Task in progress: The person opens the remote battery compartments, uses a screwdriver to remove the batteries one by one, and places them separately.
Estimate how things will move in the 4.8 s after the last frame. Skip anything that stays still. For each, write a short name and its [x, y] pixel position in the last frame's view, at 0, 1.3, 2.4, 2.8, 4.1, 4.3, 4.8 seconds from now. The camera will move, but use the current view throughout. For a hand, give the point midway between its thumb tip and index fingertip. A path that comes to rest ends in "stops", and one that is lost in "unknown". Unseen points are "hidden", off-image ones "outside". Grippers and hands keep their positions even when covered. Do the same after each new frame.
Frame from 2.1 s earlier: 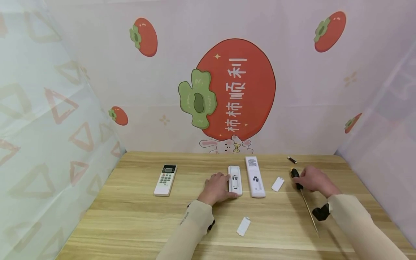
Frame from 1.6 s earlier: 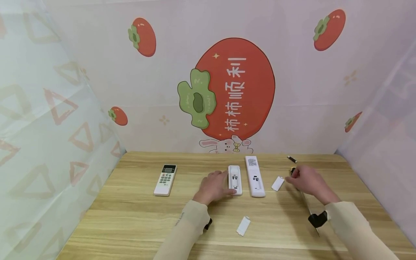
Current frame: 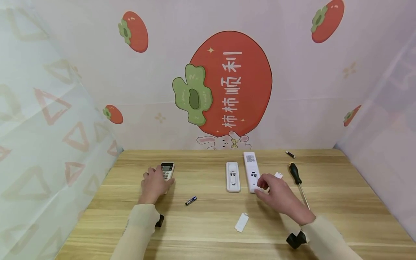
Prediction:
white remote control with display screen: [165, 176] [169, 176] [196, 179] [203, 186] [215, 209] stops
left hand: [162, 173] [166, 178] [194, 179] [201, 186] [213, 210] stops
right hand: [255, 190] [254, 195] [252, 197] [251, 197] [244, 203] [241, 204] [230, 209]

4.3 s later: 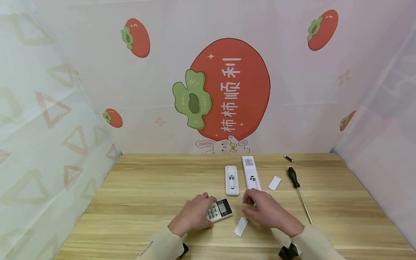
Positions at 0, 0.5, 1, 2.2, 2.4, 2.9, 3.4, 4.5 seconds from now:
left hand: [212, 215] [213, 217] [205, 204] [186, 193] stops
right hand: [240, 208] [230, 213] [222, 213] [216, 219] [216, 220] [219, 222] [220, 219] [218, 215]

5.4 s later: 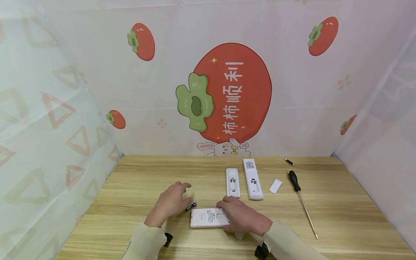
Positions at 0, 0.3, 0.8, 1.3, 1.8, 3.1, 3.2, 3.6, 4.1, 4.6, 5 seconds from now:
white remote control with display screen: [210, 218] [210, 218] [210, 218] [212, 217] [212, 218] [211, 197] [210, 195] [209, 190] [209, 185] stops
left hand: [188, 194] [189, 195] [197, 200] [209, 214] [211, 218] [212, 197] [210, 194] [210, 188] [210, 182] [210, 185] [205, 184]
right hand: [217, 220] [217, 219] [224, 215] [233, 211] [235, 213] [236, 212] [236, 212] [235, 213] [233, 215] [232, 214] [225, 206]

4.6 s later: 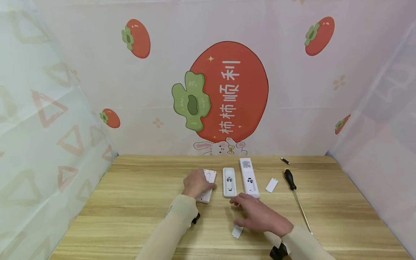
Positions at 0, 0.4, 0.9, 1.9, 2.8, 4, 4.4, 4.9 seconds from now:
left hand: [207, 185] [202, 184] [189, 182] [183, 193] [182, 194] [187, 189] [196, 186] [201, 186]
right hand: [229, 214] [222, 206] [213, 199] [205, 196] [202, 193] [208, 186] [219, 186] [229, 194]

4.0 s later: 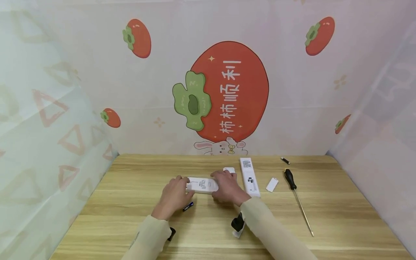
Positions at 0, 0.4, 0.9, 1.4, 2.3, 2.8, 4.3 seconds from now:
left hand: [188, 188] [197, 185] [202, 186] [202, 187] stops
right hand: [209, 185] [219, 186] [229, 193] [232, 198] [214, 191] [212, 190] [205, 188]

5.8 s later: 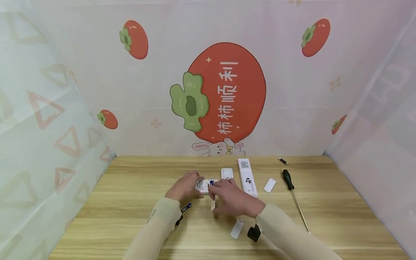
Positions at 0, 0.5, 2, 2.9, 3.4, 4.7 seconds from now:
white battery cover with yellow sticker: [213, 205] [212, 218] stops
right hand: [209, 209] [210, 224] [215, 220] [235, 210] [248, 204] [270, 189]

